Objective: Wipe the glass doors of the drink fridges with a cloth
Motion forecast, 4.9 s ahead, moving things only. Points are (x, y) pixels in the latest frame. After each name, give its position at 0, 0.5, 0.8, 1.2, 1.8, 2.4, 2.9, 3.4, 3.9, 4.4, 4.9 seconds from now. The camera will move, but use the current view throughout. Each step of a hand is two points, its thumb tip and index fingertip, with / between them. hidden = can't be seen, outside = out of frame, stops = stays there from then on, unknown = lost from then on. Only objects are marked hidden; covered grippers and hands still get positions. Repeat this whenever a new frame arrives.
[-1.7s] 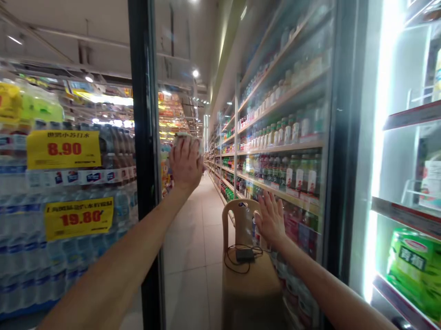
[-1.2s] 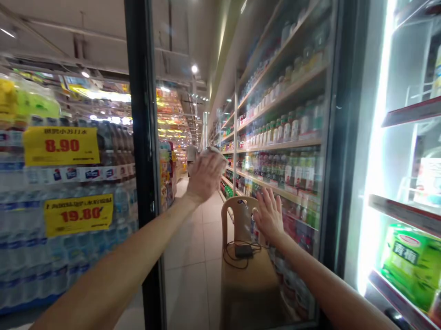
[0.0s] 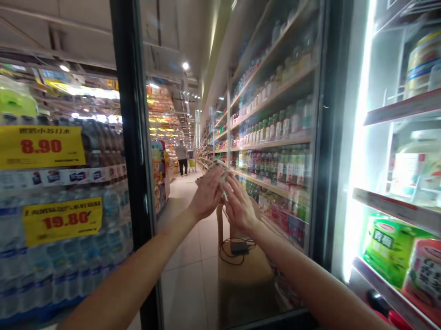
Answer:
crumpled grey-white cloth: (218, 180) (281, 176) (247, 187) (255, 184) (277, 189) (298, 199) (276, 214) (230, 214) (223, 188) (189, 190) (200, 236)
left hand: (218, 182)/(219, 164) (195, 191)/(190, 172) (201, 192)/(191, 172) (201, 196)/(193, 176) (206, 210)/(198, 192) (207, 220)/(203, 202) (206, 232)/(205, 214) (198, 240)/(201, 221) (183, 240)/(183, 220) (167, 246)/(165, 223) (178, 261)/(181, 237)
right hand: (227, 202)/(221, 184) (265, 183)/(268, 171) (253, 200)/(246, 188) (260, 194)/(256, 181) (270, 202)/(272, 189) (280, 210)/(283, 196) (272, 225)/(273, 212) (236, 220)/(227, 209) (224, 209)/(214, 198) (195, 221)/(183, 209) (210, 246)/(197, 237)

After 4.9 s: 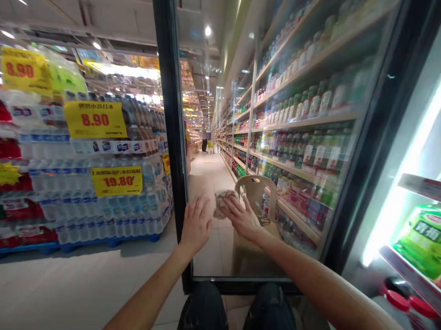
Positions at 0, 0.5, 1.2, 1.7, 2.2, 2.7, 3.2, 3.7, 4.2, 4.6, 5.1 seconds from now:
crumpled grey-white cloth: (225, 203) (261, 216) (291, 217) (314, 228) (322, 220) (286, 197) (242, 214) (209, 214) (208, 195) (228, 187) (244, 188)
left hand: (207, 218)/(209, 201) (234, 221)/(238, 204) (259, 225)/(265, 210) (273, 229)/(280, 214) (269, 233)/(276, 219) (242, 232)/(249, 217) (213, 233)/(220, 217) (189, 237)/(194, 219) (192, 232)/(195, 214) (207, 216)/(209, 197) (219, 208)/(221, 189)
right hand: (233, 212)/(222, 203) (264, 223)/(254, 213) (285, 224)/(281, 211) (309, 229)/(311, 213) (311, 227)/(317, 213) (280, 219)/(276, 205) (249, 225)/(239, 213) (213, 226)/(202, 215) (214, 219)/(202, 208) (233, 205)/(223, 194) (246, 198)/(239, 187)

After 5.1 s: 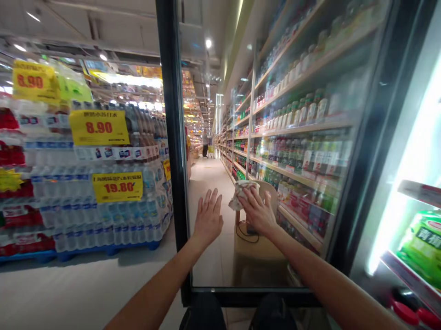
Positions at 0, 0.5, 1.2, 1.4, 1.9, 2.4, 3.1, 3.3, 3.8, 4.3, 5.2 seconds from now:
crumpled grey-white cloth: (244, 193) (269, 179) (319, 185) (305, 191) (319, 179) (314, 164) (282, 155) (248, 162) (214, 166) (237, 114) (328, 150)
right hand: (246, 203)/(239, 192) (264, 198)/(260, 187) (306, 199)/(309, 186) (307, 200)/(307, 186) (309, 187)/(309, 175) (297, 176)/(300, 160) (272, 170)/(270, 155) (254, 175)/(249, 162) (219, 178)/(208, 167) (234, 133)/(230, 119) (320, 163)/(324, 147)

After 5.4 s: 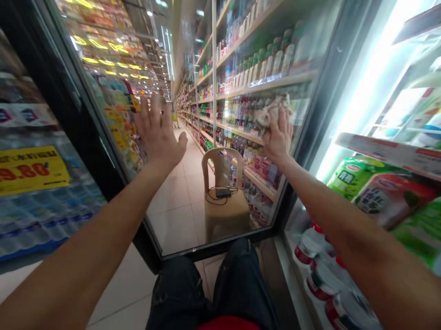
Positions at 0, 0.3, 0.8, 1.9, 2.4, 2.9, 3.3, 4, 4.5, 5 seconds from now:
crumpled grey-white cloth: (275, 114) (275, 124) (296, 132) (270, 157) (261, 180) (253, 190) (236, 197) (254, 195) (265, 204) (262, 209)
left hand: (186, 136)/(171, 105) (200, 147)/(195, 121) (213, 154)/(214, 130) (217, 174)/(221, 157) (219, 183)/(223, 168) (216, 203)/(221, 189) (206, 212)/(214, 197) (185, 223)/(191, 207) (203, 227)/(210, 211) (203, 229)/(211, 215)
right hand: (275, 127)/(279, 109) (273, 136)/(275, 120) (281, 145)/(286, 130) (258, 170)/(262, 155) (259, 184)/(262, 171) (254, 200)/(252, 185) (239, 210)/(233, 197) (247, 207)/(248, 194) (256, 213)/(260, 202) (254, 217)/(259, 206)

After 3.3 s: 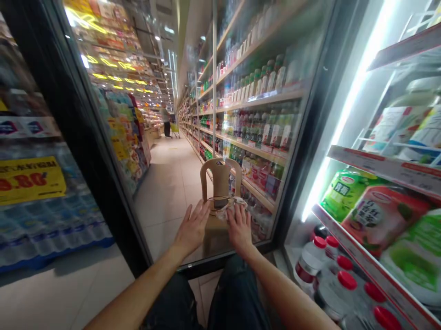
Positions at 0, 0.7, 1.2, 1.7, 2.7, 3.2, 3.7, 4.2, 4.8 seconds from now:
crumpled grey-white cloth: (233, 208) (251, 207) (263, 216) (260, 221) (175, 228) (135, 189) (153, 167) (222, 138) (248, 131)
left hand: (202, 224)/(210, 209) (180, 236)/(187, 219) (199, 240)/(206, 224) (199, 243)/(208, 228) (147, 246)/(153, 225) (131, 231)/(127, 208) (144, 204)/(134, 180) (162, 179)/(152, 156) (172, 164)/(163, 140)
right hand: (236, 222)/(230, 208) (244, 219)/(245, 206) (254, 225)/(258, 213) (252, 230)/(257, 218) (182, 237)/(169, 226) (147, 212)/(129, 201) (165, 179)/(148, 166) (212, 161)/(209, 146) (245, 149)/(243, 135)

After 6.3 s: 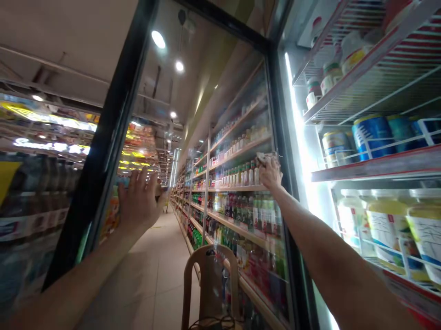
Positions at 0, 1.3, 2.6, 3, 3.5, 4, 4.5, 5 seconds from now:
crumpled grey-white cloth: (267, 162) (220, 160) (204, 182) (159, 162) (205, 172) (217, 170) (219, 176) (238, 189)
left hand: (165, 190)/(158, 173) (144, 187)/(140, 169) (176, 223)/(178, 200) (174, 180)/(169, 164) (214, 192)/(218, 179) (232, 195)/(236, 179) (230, 199)/(232, 182) (207, 224)/(205, 198)
right hand: (257, 169)/(257, 159) (207, 176)/(205, 162) (205, 200)/(201, 184) (227, 204)/(229, 189) (253, 217)/(256, 203) (273, 222)/(275, 205) (273, 228)/(272, 209) (237, 202)/(239, 188)

